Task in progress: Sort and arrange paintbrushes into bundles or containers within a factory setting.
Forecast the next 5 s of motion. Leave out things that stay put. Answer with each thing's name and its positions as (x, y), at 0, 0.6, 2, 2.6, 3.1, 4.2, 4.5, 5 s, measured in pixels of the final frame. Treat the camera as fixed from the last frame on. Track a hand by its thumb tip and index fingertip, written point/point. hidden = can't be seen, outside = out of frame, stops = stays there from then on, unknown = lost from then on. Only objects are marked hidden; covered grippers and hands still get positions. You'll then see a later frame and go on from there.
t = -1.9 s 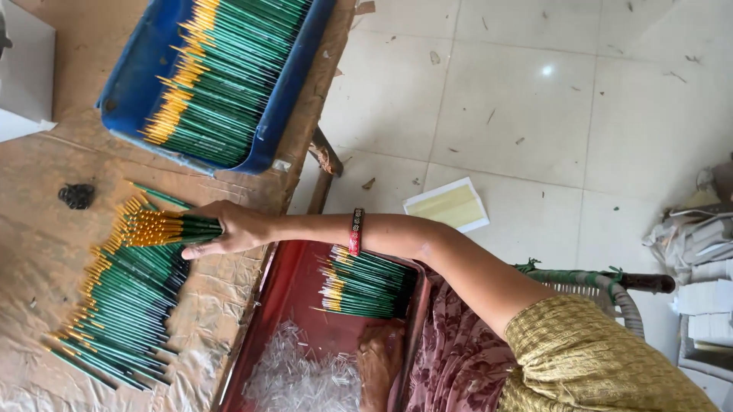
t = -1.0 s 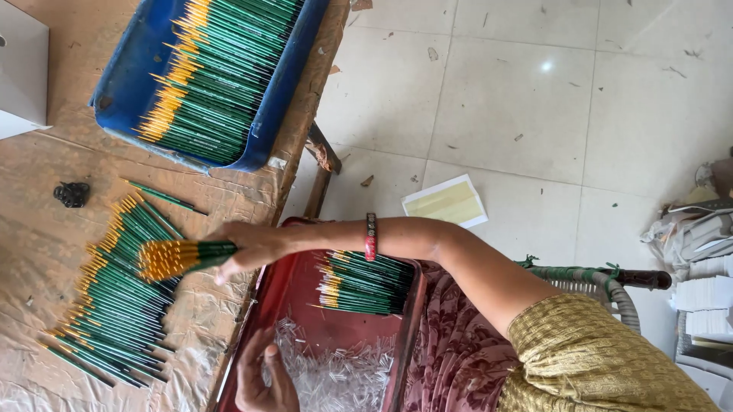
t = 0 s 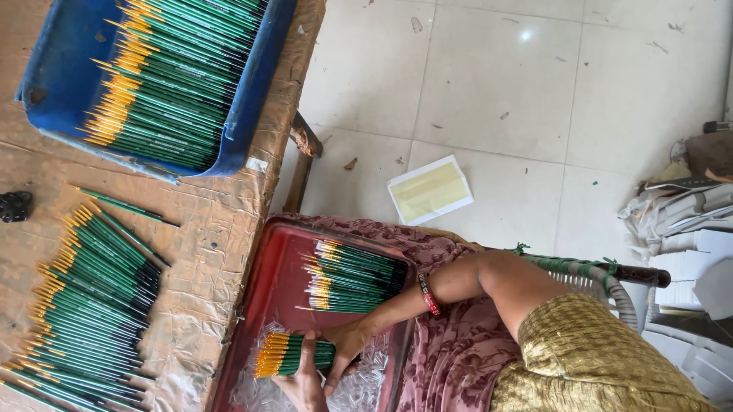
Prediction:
bundle of green paintbrushes: (293, 355) (299, 336) (323, 336) (334, 283) (333, 279) (331, 284) (332, 284) (328, 278)
left hand: (309, 335)/(305, 334) (314, 326)/(298, 317) (313, 364)/(315, 374) (278, 332)/(278, 323) (285, 320)/(286, 314) (282, 337)/(284, 332) (301, 337)/(301, 334) (301, 346)/(303, 346)
right hand: (327, 393)/(318, 380) (327, 380)/(313, 356) (350, 375)/(342, 360) (333, 311)/(335, 310) (331, 308)/(332, 306) (329, 316)/(330, 312) (329, 317)/(326, 312) (327, 312)/(323, 307)

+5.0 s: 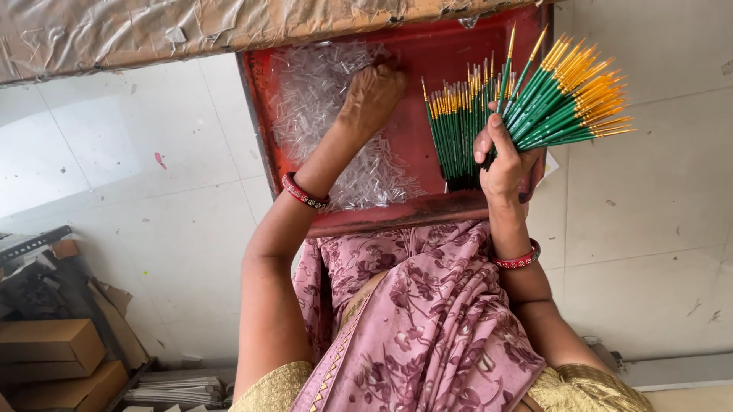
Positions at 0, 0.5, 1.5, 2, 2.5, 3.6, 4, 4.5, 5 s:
bundle of green paintbrushes: (550, 105) (522, 107) (475, 123) (496, 130) (481, 132) (477, 135) (466, 119) (461, 118) (432, 71)
single green paintbrush: (505, 78) (463, 98) (421, 122) (407, 148) (407, 148) hidden hidden hidden hidden
left hand: (383, 83)/(384, 85) (425, 88)/(431, 62) (415, 91)/(411, 70) (412, 74)/(432, 58) (420, 81)/(429, 68) (418, 90)/(423, 84) (402, 91)/(400, 84) (381, 92)/(372, 78) (364, 44)/(359, 53)
right hand: (494, 117)/(495, 108) (470, 131)/(469, 121) (444, 133)/(455, 131) (448, 154)/(453, 141) (440, 150)/(446, 138) (438, 149)/(447, 141) (435, 140)/(436, 140) (437, 146)/(436, 127) (420, 113)/(417, 103)

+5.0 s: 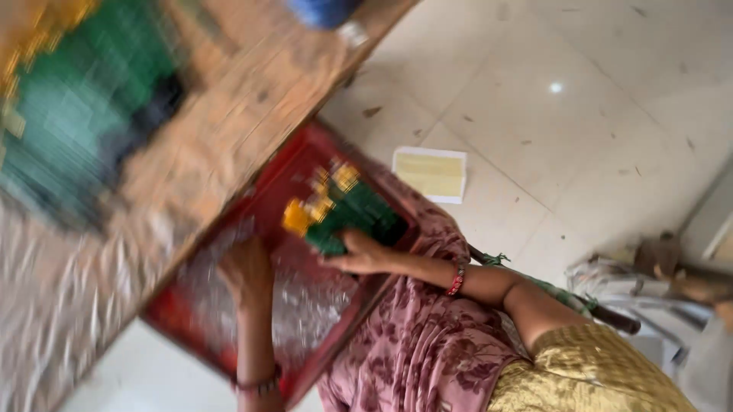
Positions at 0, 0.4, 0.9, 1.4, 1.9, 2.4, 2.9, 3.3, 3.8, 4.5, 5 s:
bundle of green paintbrushes: (315, 227) (308, 229) (329, 244) (325, 233) (320, 238) (324, 230) (351, 231) (326, 269) (294, 242) (293, 260) (298, 255)
left hand: (258, 238)/(259, 245) (280, 249)/(275, 237) (298, 241)/(293, 235) (326, 277)/(331, 267) (359, 293)/(355, 288) (322, 283)/(325, 273) (287, 231)/(288, 220) (235, 278)/(246, 267) (247, 232)/(248, 220) (255, 247)/(255, 234) (209, 246)/(199, 227)
right hand: (324, 259)/(319, 252) (320, 258)/(335, 257) (334, 271)/(339, 266) (332, 260)/(337, 250) (326, 263)/(331, 249) (325, 258)/(329, 248) (325, 253)/(324, 252) (303, 294)/(304, 290) (289, 258)/(282, 255) (301, 280)/(297, 261) (303, 280)/(302, 262)

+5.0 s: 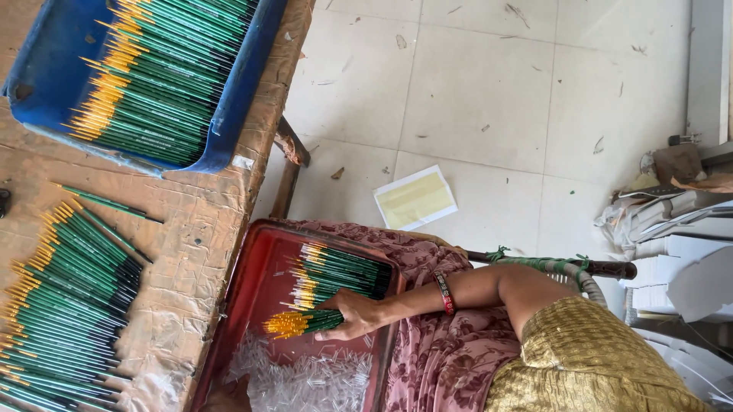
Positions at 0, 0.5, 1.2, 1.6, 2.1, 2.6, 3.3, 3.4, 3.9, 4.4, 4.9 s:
bundle of green paintbrushes: (304, 323) (302, 330) (299, 325) (301, 329) (296, 324) (299, 310) (296, 306) (287, 308) (284, 319) (282, 320) (273, 319)
right hand: (320, 339)/(314, 326) (320, 349)/(318, 336) (318, 346)/(311, 331) (319, 347)/(308, 330) (313, 345)/(308, 332) (314, 335)/(326, 328) (313, 330)/(330, 318) (307, 332)/(322, 322) (286, 358)/(288, 351) (286, 354)/(286, 349) (278, 353)/(276, 345)

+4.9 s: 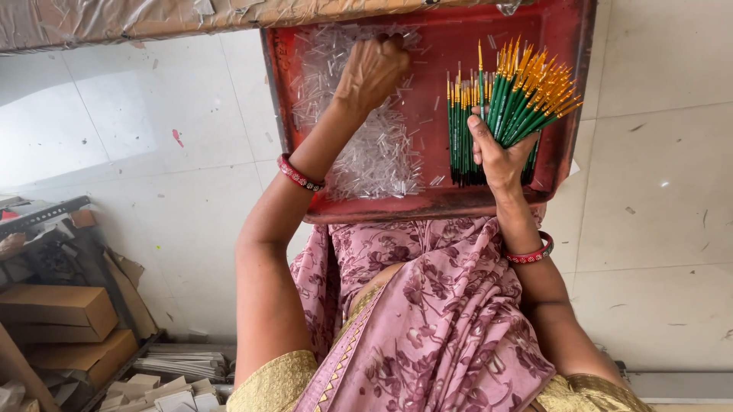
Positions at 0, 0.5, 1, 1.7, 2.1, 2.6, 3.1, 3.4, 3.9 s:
bundle of green paintbrushes: (526, 101) (533, 95) (537, 110) (522, 120) (511, 111) (534, 117) (534, 120) (530, 126) (536, 106)
left hand: (381, 54)/(383, 60) (396, 58)/(413, 48) (454, 64)/(466, 43) (453, 62)/(458, 60) (437, 108)/(415, 102) (458, 92)/(468, 68) (466, 100)/(468, 92) (459, 79)/(457, 71) (454, 68)/(467, 56)
right hand: (477, 118)/(482, 111) (480, 116)/(485, 117) (478, 131)/(484, 121) (466, 139)/(478, 128) (483, 126)/(495, 138) (482, 143)/(485, 143) (481, 143)/(476, 140) (487, 130)/(491, 129) (485, 126)/(492, 118)

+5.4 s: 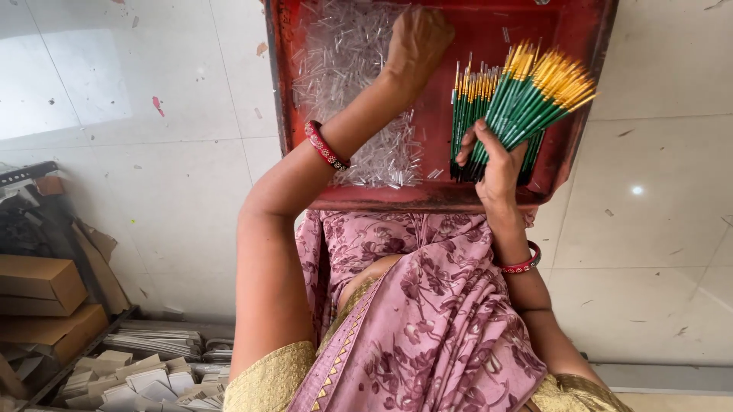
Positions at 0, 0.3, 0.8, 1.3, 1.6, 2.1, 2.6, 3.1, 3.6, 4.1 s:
bundle of green paintbrushes: (530, 103) (534, 104) (537, 117) (537, 125) (528, 118) (537, 125) (539, 124) (533, 117) (541, 110) (541, 106)
single green paintbrush: hidden (494, 88) (478, 103) (479, 115) (445, 122) hidden hidden hidden hidden hidden
single green paintbrush: hidden hidden hidden hidden hidden (481, 107) (482, 111) (480, 89) hidden hidden
left hand: (418, 37)/(424, 37) (411, 50)/(404, 47) (462, 62)/(476, 46) (473, 61)/(478, 51) (453, 67)/(453, 46) (464, 54)/(482, 41) (466, 55)/(478, 49) (466, 46)/(457, 42) (379, 37)/(384, 34) (391, 51)/(395, 57)
right hand: (483, 122)/(481, 124) (485, 122)/(485, 124) (479, 134)/(486, 128) (478, 141)/(488, 130) (482, 126)/(491, 129) (478, 140)/(489, 130) (478, 141)/(489, 132) (493, 115)/(497, 118) (501, 114)/(506, 112) (495, 116)/(498, 113)

